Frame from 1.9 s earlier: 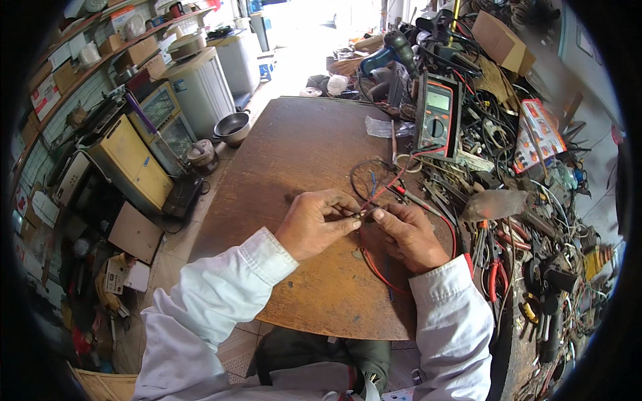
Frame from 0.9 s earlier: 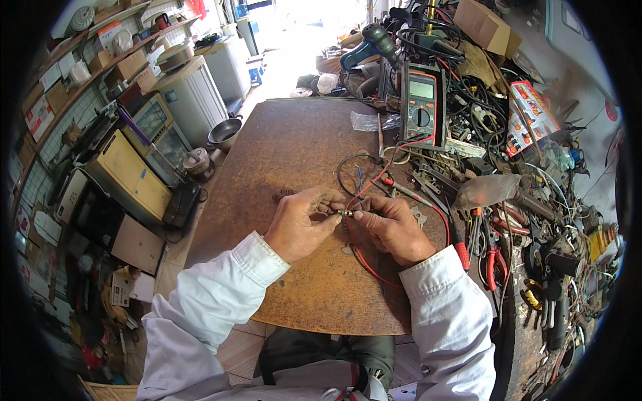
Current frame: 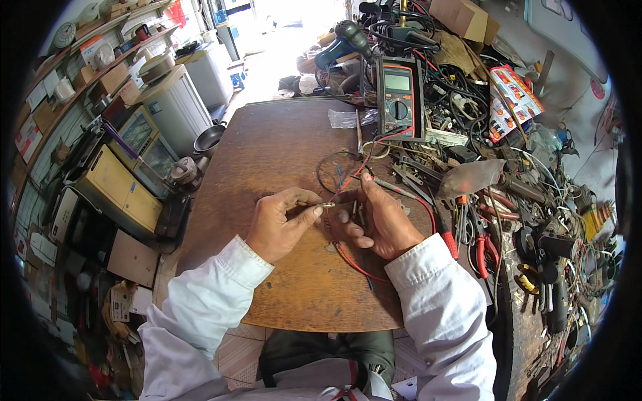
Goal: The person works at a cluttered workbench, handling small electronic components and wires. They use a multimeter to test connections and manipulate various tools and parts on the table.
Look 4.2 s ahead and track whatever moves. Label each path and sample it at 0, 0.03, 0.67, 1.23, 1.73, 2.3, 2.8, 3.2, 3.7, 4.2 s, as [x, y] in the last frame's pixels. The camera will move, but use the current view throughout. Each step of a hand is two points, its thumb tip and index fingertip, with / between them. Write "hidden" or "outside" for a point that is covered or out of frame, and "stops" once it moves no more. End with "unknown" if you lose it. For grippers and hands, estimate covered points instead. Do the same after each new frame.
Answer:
left hand: [318, 212]/[318, 203] [318, 212]/[318, 203] [322, 220]/[319, 210] [316, 211]/[313, 201] [319, 213]/[314, 204] [316, 217]/[309, 213] [260, 165]/[259, 162] unknown
right hand: [363, 178]/[347, 200] [364, 176]/[346, 198] [345, 222]/[328, 192] [344, 201]/[329, 195] [355, 180]/[328, 193] [428, 181]/[424, 179] unknown

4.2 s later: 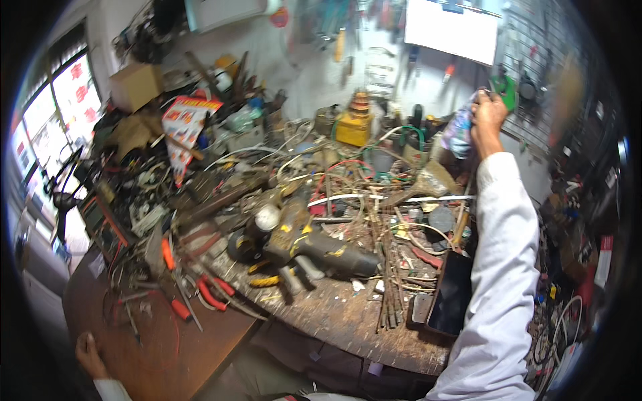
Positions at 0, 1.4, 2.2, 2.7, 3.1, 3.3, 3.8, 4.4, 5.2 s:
floral foil pouch: [459, 130] [102, 300] [143, 329] [150, 326] [151, 327] [147, 315] [154, 340] [170, 360] [155, 340]
left hand: [85, 330]/[87, 331] [145, 400]/[139, 396] [201, 368]/[199, 360] [188, 364]/[183, 364] [129, 294]/[131, 292] [123, 301]/[131, 300] [136, 331]/[138, 327] [140, 352]/[137, 347] [126, 307]/[132, 302]
right hand: [482, 92]/[482, 95] [137, 127]/[148, 118] [129, 281]/[132, 275] [138, 290]/[139, 289] [137, 304]/[134, 297] [145, 341]/[132, 335] [167, 343]/[143, 330] [197, 380]/[172, 372] [135, 334]/[129, 331]

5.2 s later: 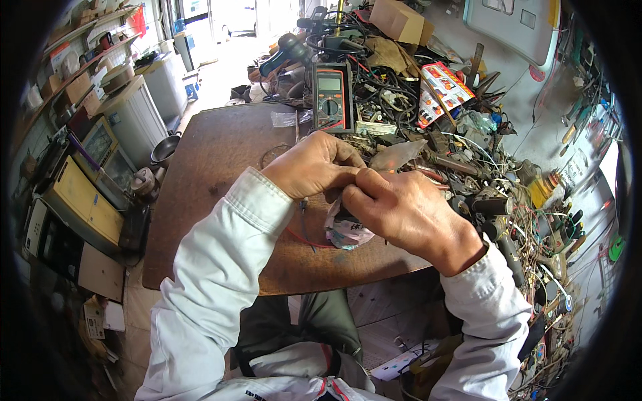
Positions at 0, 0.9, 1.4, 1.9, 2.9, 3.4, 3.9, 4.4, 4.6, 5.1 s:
floral foil pouch: [347, 223] [355, 203] [335, 197] [556, 198] [554, 228] [531, 226] stops
bundle of thin metal rods: hidden hidden [535, 291] [535, 291] [535, 291] [529, 295] [530, 299] [538, 293] [541, 292] [562, 301]
left hand: [363, 177]/[365, 177] [357, 161]/[353, 164] [310, 112]/[307, 122] [218, 101]/[226, 104] [199, 244]/[198, 239] [198, 247]/[198, 241] stops
right hand: [367, 206]/[364, 199] [388, 211]/[376, 136] [371, 170]/[366, 155] [580, 171]/[582, 170] [559, 227]/[565, 229] [523, 266]/[531, 281] [521, 271]/[531, 277] [530, 279]/[536, 271] [533, 275]/[536, 275] [560, 290]/[560, 294]

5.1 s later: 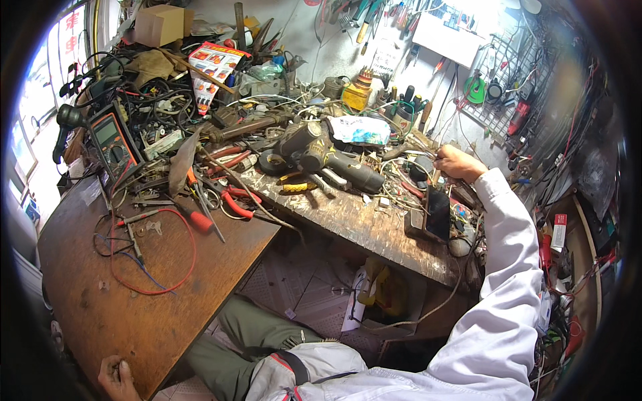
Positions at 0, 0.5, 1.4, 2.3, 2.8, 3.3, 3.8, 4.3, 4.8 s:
bundle of thin metal rods: [437, 172] [405, 182] [370, 94] [62, 307] [65, 323] hidden hidden [50, 320] [50, 321]
left hand: [122, 361]/[117, 357] [124, 362]/[118, 356] [133, 365]/[130, 365] [81, 312]/[64, 276] [71, 301]/[82, 302] unknown
right hand: [434, 160]/[437, 162] [406, 197]/[420, 190] [416, 108]/[417, 119] [80, 317]/[80, 307] [90, 329]/[92, 324] [117, 217]/[122, 205] [148, 200]/[149, 194] [142, 170]/[145, 168] [132, 183]/[132, 183]

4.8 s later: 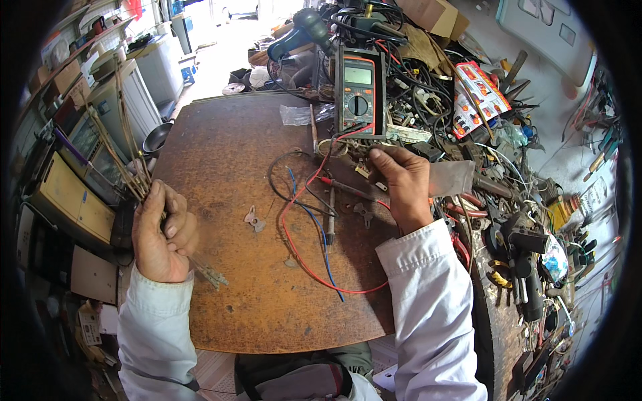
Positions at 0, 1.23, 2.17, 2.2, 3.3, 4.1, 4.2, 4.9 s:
bundle of thin metal rods: [138, 188] [189, 209] [201, 177] [200, 177] [185, 175] [185, 184] [187, 183] [188, 179]
translucent plastic bag: [448, 178] [448, 178] [448, 178] [448, 178] [405, 135] [383, 166] stops
flat silver metal strip: hidden [246, 191] [249, 173] stops
dark metal bracket: [369, 155] [319, 142] [290, 221] [291, 221] [296, 223] stops
left hand: [153, 181]/[169, 207] [235, 236]/[219, 235] [230, 191]/[218, 201] [227, 189]/[217, 199] [216, 182]/[215, 191] [219, 188]/[219, 197] stops
right hand: [374, 154]/[370, 152] [362, 155]/[353, 159] [301, 231]/[303, 215] [323, 220]/[322, 203] [421, 112]/[419, 104] [409, 203]/[421, 195] [413, 205]/[422, 195] [339, 225]/[346, 210]

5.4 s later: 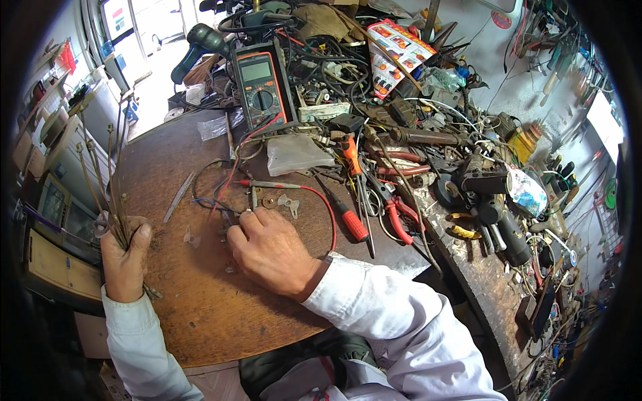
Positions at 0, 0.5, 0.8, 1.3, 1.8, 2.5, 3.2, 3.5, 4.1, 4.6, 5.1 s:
bundle of thin metal rods: [118, 221] [125, 219] [123, 222] [125, 223] [131, 223] [135, 213] [131, 208] [131, 211] [141, 214] [114, 207] [130, 201]
translucent plastic bag: [298, 154] [298, 154] [298, 154] [298, 154] [298, 154] [298, 154] [298, 154] [298, 154] [300, 146] [231, 145] [181, 200]
left hand: [145, 225]/[147, 229] [152, 224]/[153, 228] [149, 225]/[152, 229] [152, 225]/[153, 232] [157, 223]/[159, 230] [156, 217]/[158, 224] [144, 211]/[142, 228] [146, 230]/[139, 229] [155, 224]/[145, 225] [133, 207]/[139, 227] [144, 200]/[149, 219]
right hand: [240, 245]/[246, 239] [356, 184]/[363, 179] [352, 177]/[357, 173] [342, 195]/[344, 187] [342, 191]/[340, 184] [355, 178]/[356, 166] [271, 163]/[272, 164] [292, 179]/[296, 170] [323, 152]/[323, 127] [224, 113]/[225, 123] [188, 185]/[189, 184]

